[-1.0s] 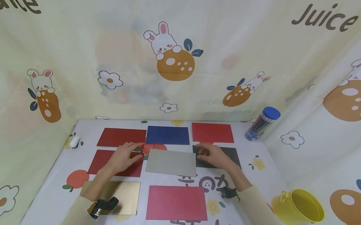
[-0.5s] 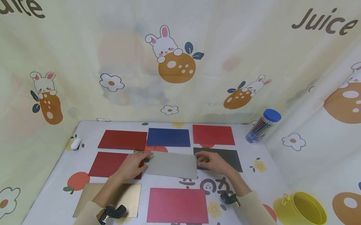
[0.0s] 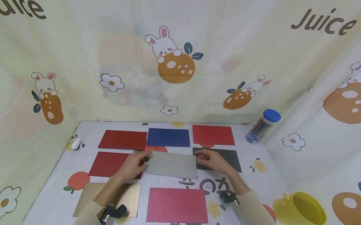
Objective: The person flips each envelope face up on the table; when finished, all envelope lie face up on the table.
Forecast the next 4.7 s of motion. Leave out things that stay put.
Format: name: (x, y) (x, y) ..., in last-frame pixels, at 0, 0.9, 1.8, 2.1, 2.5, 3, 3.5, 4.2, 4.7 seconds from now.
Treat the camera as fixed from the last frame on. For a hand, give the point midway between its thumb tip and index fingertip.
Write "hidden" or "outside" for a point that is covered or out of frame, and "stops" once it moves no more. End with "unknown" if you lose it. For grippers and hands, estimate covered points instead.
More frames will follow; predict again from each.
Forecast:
grey envelope with gold emblem: (171, 165) (169, 164) (172, 159) (171, 157) (169, 152) (167, 150) (167, 155) (167, 157) (167, 158)
left hand: (157, 157) (154, 154) (153, 152) (153, 151) (151, 150) (149, 149) (151, 154) (151, 157) (150, 159)
right hand: (201, 156) (201, 153) (203, 148) (202, 149) (200, 148) (197, 151) (197, 154) stops

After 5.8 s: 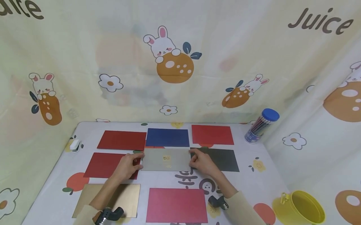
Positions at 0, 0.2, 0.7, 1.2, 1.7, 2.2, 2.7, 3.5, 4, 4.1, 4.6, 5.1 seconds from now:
pinkish-red envelope: (177, 205) (177, 205) (177, 205) (177, 205) (177, 205) (176, 205) (176, 199) (175, 194) (174, 193) (174, 193) (174, 189) (174, 176)
left hand: (151, 159) (151, 159) (152, 159) (160, 177) (161, 189) (160, 190) (158, 184) (156, 179) (156, 178) (156, 178) (155, 172) (153, 164)
right hand: (195, 156) (194, 157) (194, 159) (200, 175) (200, 182) (200, 183) (199, 182) (203, 174) (203, 174) (204, 174) (205, 171) (203, 164)

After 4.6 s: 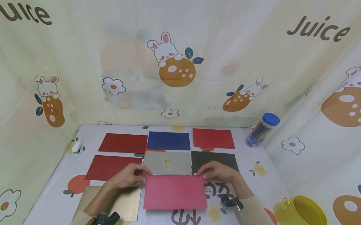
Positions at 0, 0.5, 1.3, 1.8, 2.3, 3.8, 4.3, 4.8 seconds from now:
pinkish-red envelope: (175, 192) (175, 179) (172, 162) (171, 150) (171, 157) (173, 190) (173, 195) (173, 195)
left hand: (156, 175) (154, 167) (152, 159) (150, 152) (151, 155) (156, 174) (156, 178) (156, 179)
right hand: (206, 174) (204, 167) (204, 160) (204, 156) (204, 153) (204, 175) stops

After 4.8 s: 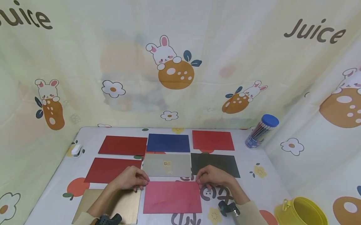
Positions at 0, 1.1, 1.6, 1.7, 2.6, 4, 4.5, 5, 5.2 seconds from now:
gold envelope: (115, 206) (115, 206) (115, 206) (115, 206) (106, 209) (105, 210) (106, 203) (104, 206) (107, 202)
left hand: (155, 181) (133, 177) (114, 181) (111, 182) (108, 190) (93, 187) (94, 182) (97, 180) (98, 180)
right hand: (203, 179) (180, 178) (153, 184) (151, 184) (147, 187) (146, 185) (148, 181) stops

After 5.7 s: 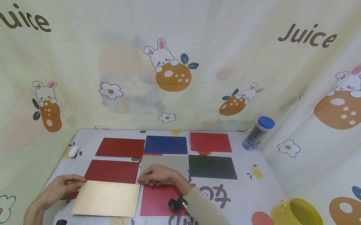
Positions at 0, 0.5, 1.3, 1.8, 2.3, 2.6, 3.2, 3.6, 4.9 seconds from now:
gold envelope: (108, 199) (112, 193) (126, 175) (129, 172) (128, 171) (129, 166) (131, 152) (131, 153) (116, 180)
left hand: (94, 181) (98, 175) (111, 166) (116, 162) (114, 162) (115, 161) (116, 162) (114, 161) (101, 168)
right hand: (147, 179) (149, 175) (159, 157) (162, 156) (164, 160) (165, 161) (164, 161) (163, 158) (150, 167)

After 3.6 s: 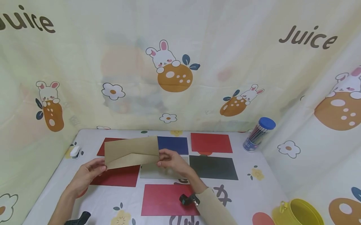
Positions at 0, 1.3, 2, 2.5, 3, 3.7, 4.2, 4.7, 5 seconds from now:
gold envelope: (132, 153) (118, 180) (110, 192) (105, 200) (102, 204) stops
left hand: (116, 161) (103, 168) (95, 176) (92, 181) (89, 185) (89, 187) (92, 178) (99, 168) (99, 167)
right hand: (164, 158) (151, 167) (145, 175) (141, 182) (140, 185) (141, 185) (143, 181) (146, 169) (146, 167)

